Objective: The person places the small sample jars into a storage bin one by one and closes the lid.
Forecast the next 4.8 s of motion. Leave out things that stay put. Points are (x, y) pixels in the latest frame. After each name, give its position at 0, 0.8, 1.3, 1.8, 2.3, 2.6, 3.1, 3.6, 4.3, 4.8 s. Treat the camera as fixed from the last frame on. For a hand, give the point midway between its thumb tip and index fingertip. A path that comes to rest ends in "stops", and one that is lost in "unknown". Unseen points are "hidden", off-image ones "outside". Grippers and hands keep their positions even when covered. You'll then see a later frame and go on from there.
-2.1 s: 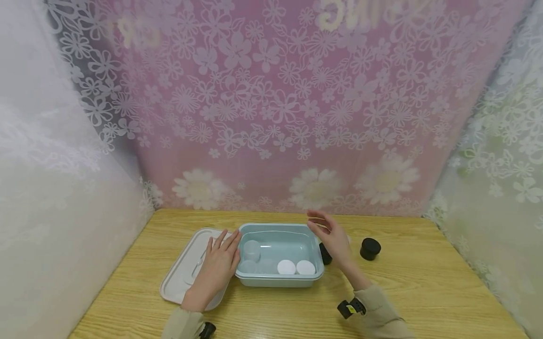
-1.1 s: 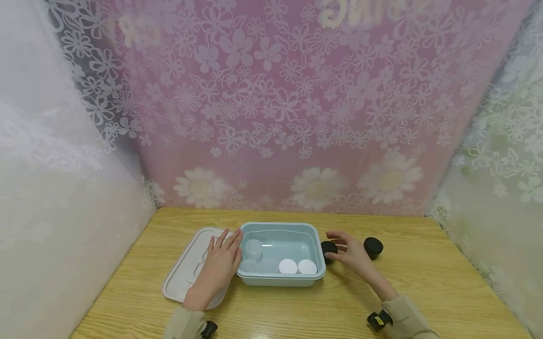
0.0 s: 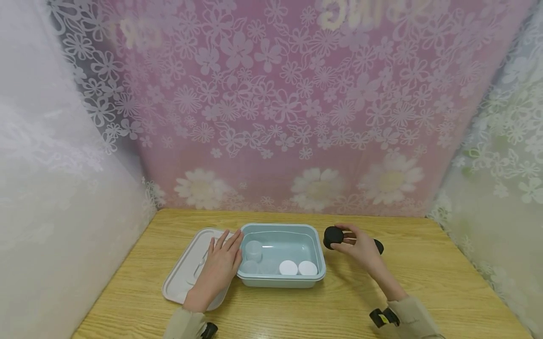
small black jar: (333, 237) (295, 231) (277, 241) (273, 249) stops
right hand: (338, 234) (302, 228) (283, 239) (278, 249) (276, 244) (281, 239) (303, 231) (334, 226) (375, 231) (379, 237)

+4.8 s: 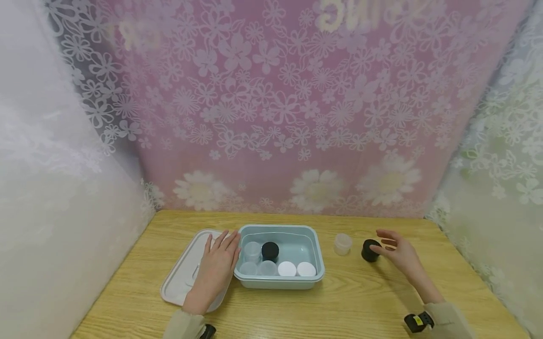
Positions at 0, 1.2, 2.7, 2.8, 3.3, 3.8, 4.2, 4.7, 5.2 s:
small black jar: (371, 250) (366, 240) (305, 231) (300, 234) (291, 243) (288, 250) stops
right hand: (378, 238) (370, 235) (309, 228) (305, 230) (295, 241) (291, 249) (296, 234) (322, 220) (341, 223)

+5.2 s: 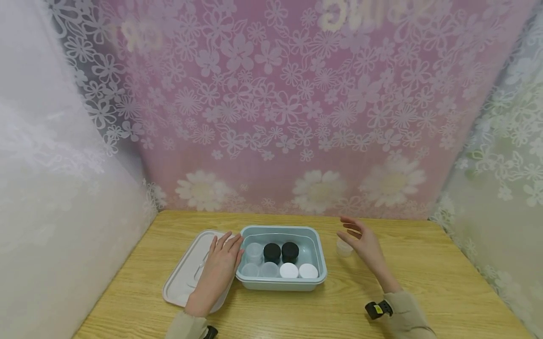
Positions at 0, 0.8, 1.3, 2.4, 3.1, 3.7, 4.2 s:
small translucent jar: (344, 247) (345, 246) (346, 239) (311, 232) (307, 245) (306, 249) (305, 251)
right hand: (344, 224) (349, 238) (349, 235) (316, 229) (312, 243) (310, 247) (309, 249)

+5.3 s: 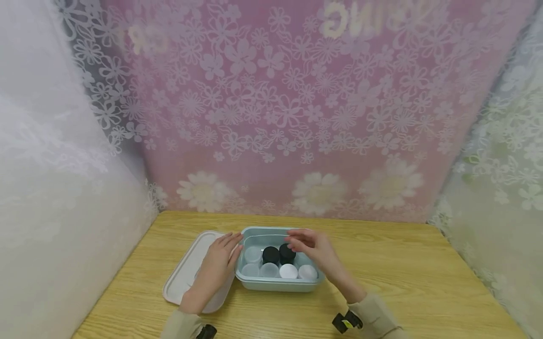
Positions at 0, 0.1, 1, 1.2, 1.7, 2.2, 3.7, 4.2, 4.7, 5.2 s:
white plastic bin lid: (198, 269) (198, 269) (198, 269) (198, 269) (204, 272) (196, 273) (233, 227) (257, 219) (270, 219) (279, 210)
left hand: (248, 241) (244, 240) (192, 256) (180, 260) (175, 272) (167, 279) (202, 237) (228, 229) (242, 226) (248, 225)
right hand: (293, 236) (287, 238) (237, 285) (235, 292) (237, 294) (229, 291) (267, 239) (290, 232) (304, 232) (310, 228)

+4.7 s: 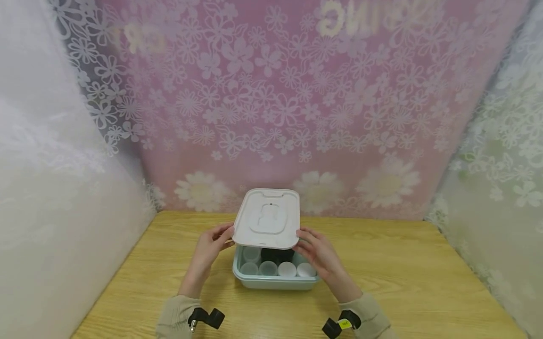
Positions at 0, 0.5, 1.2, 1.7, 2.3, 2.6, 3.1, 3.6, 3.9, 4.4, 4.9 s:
white plastic bin lid: (268, 218) (277, 209) (280, 215) (268, 211) (274, 226) (275, 233) (276, 236) (278, 233) (278, 226) stops
left hand: (240, 226) (246, 224) (260, 232) (243, 228) (237, 229) (238, 230) (240, 228) (240, 226) (239, 223) (238, 223) (241, 231)
right hand: (302, 231) (308, 227) (294, 241) (311, 225) (326, 217) (322, 227) (324, 230) (325, 226) (325, 223) (326, 222) (327, 228)

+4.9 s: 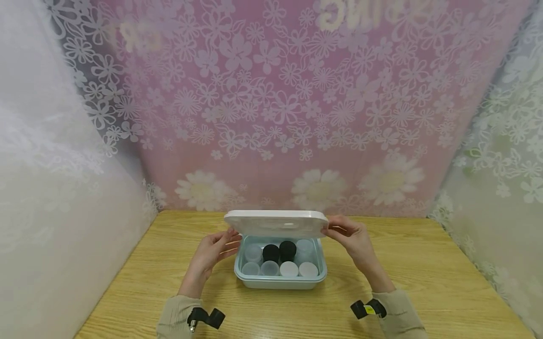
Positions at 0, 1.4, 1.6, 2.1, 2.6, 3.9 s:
white plastic bin lid: (277, 222) (276, 233) (276, 234) (278, 242) (278, 244) (282, 250)
left hand: (242, 230) (237, 224) (238, 224) (242, 228) (244, 234) (247, 240)
right hand: (329, 227) (330, 218) (328, 222) (326, 229) (324, 233) (323, 238)

